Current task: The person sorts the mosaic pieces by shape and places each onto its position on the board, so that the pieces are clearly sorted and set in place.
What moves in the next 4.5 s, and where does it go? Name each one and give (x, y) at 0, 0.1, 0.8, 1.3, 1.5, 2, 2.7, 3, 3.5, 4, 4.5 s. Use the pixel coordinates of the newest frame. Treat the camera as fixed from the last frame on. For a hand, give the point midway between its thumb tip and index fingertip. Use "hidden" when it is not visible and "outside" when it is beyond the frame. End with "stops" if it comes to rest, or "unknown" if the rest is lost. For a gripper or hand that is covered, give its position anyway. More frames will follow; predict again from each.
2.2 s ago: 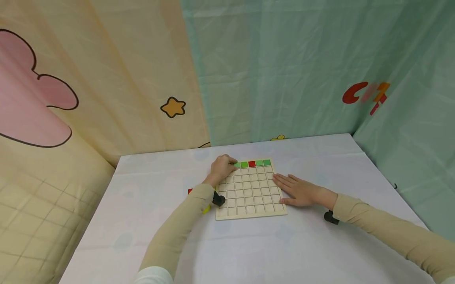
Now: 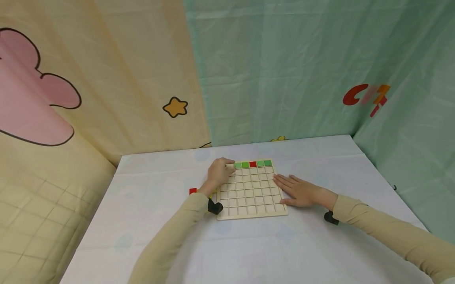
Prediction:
left hand: (233, 166) (231, 166) (215, 171) (204, 180) (196, 184) (192, 190) stops

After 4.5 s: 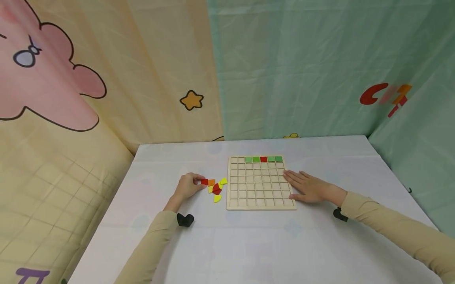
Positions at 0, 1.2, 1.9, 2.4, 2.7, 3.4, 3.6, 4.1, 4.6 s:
red square tile: (204, 181) (206, 170) (220, 161) (227, 156) (232, 158) (240, 159) stops
left hand: (203, 184) (205, 171) (219, 163) (227, 158) (231, 159) (239, 160) stops

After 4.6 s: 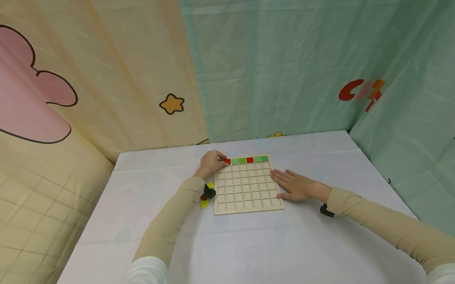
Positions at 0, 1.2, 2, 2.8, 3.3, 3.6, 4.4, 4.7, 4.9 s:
left hand: (226, 162) (222, 161) (207, 170) (195, 184) (194, 187) stops

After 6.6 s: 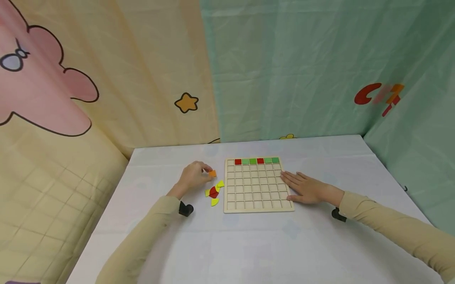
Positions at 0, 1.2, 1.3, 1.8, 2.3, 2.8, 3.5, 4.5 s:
orange square tile: (213, 174) (228, 162) stops
left hand: (211, 175) (226, 163) (227, 163) (229, 162) (229, 162) (229, 163) (230, 162) (222, 167)

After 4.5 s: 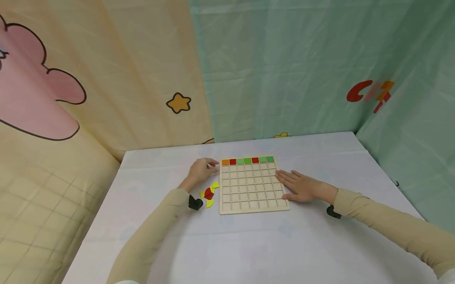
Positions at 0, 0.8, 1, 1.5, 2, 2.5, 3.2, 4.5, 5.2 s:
left hand: (217, 167) (215, 180) (214, 182) (217, 182) (217, 183) (217, 182) (217, 182) (208, 180) (211, 180)

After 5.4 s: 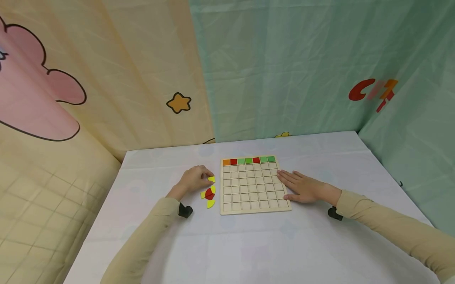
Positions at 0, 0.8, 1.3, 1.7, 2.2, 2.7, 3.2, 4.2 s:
yellow quarter-circle tile: (212, 179) (213, 177) (220, 173) (230, 171) (241, 170) (251, 167) (263, 165) (272, 164)
left hand: (211, 181) (213, 179) (220, 175) (230, 173) (241, 172) (251, 169) (262, 166) (272, 164)

